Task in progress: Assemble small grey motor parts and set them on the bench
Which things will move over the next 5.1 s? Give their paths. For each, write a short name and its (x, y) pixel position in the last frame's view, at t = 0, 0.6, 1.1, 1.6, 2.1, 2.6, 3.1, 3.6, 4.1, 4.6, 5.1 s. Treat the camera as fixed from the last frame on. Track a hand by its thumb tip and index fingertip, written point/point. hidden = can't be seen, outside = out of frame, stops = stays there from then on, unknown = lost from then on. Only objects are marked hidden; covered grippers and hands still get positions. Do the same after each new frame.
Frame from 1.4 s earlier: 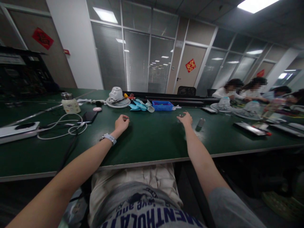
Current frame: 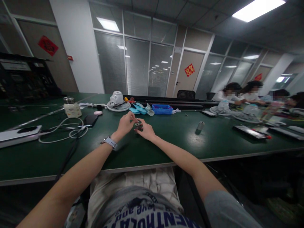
small grey cylindrical motor: (139, 126) (177, 120) (180, 120) (135, 127) (133, 130) (133, 130) (133, 129) (148, 123) (179, 121) (177, 124) (177, 124)
left hand: (136, 120)/(135, 118) (138, 129)/(134, 126) (137, 125)/(134, 124) (131, 119)/(130, 120) stops
right hand: (135, 130)/(137, 119) (176, 121)/(181, 114) (178, 121)/(183, 116) (132, 131)/(134, 119) (138, 126)/(133, 125) (137, 132)/(134, 132) (130, 136)/(132, 131) (146, 128)/(147, 123) (177, 124)/(180, 122) (182, 124)/(183, 122) (181, 117)/(181, 112)

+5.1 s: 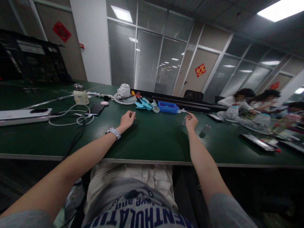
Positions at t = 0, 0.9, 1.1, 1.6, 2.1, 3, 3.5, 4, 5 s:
small grey cylindrical motor: (184, 122) (184, 122) (184, 122) (180, 111) (181, 110) (183, 114) (167, 111) (151, 108) (151, 109)
left hand: (135, 112)/(134, 115) (140, 119)/(140, 121) (147, 122)/(146, 124) (154, 135)/(150, 136) (153, 135)/(150, 133) unknown

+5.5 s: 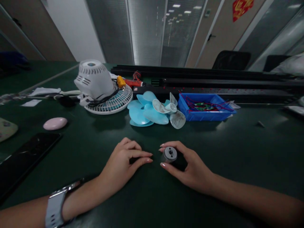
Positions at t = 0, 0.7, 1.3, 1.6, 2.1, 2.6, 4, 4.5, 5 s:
small grey cylindrical motor: (170, 155) (169, 155) (192, 144) (261, 131) (262, 131) (262, 131) (262, 131) (264, 133) (152, 167)
left hand: (149, 158)/(151, 154) (139, 141)/(139, 136) (137, 141)/(136, 134) (138, 141)/(136, 135) (137, 142)/(134, 134) (137, 142)/(134, 134) outside outside unknown
right hand: (164, 166)/(161, 148) (164, 167)/(160, 148) (186, 149)/(186, 136) (243, 130)/(251, 126) (190, 153)/(182, 140) (177, 152)/(166, 152) (263, 130)/(260, 121) (245, 132)/(265, 119) (150, 180)/(147, 150)

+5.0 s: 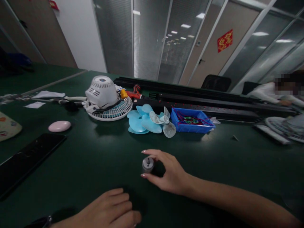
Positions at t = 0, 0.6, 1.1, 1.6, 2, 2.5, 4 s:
small grey cylindrical motor: (148, 165) (147, 165) (147, 167) (146, 165) (198, 141) (235, 147) (231, 146)
right hand: (145, 177)/(144, 152) (142, 181)/(141, 157) (141, 181)/(142, 161) (141, 181)/(140, 162) (194, 147)/(194, 138) (226, 146)/(233, 142) (242, 143)/(240, 139)

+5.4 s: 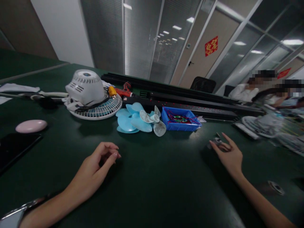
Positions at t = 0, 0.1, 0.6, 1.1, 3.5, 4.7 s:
small grey cylindrical motor: (215, 143) (208, 145) (133, 168) (131, 174) hidden (233, 169)
black smartphone: (15, 149) (15, 149) (15, 149) (15, 149) outside hidden
left hand: (116, 154)/(118, 150) (117, 155)/(118, 150) (122, 174)/(129, 162) (127, 176)/(130, 169) (22, 152)/outside outside
right hand: (211, 142)/(222, 134) (203, 144)/(215, 132) (130, 182)/(133, 146) (129, 187)/(130, 159) unknown

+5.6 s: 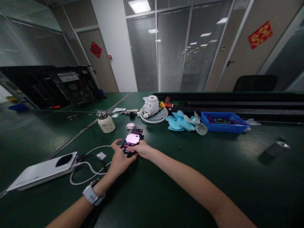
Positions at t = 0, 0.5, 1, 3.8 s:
left hand: (136, 153)/(122, 141) (137, 153)/(122, 141) (133, 152)/(117, 140) (178, 149)/(182, 148)
right hand: (125, 151)/(126, 142) (125, 145)/(126, 141) (143, 144)/(140, 145) unknown

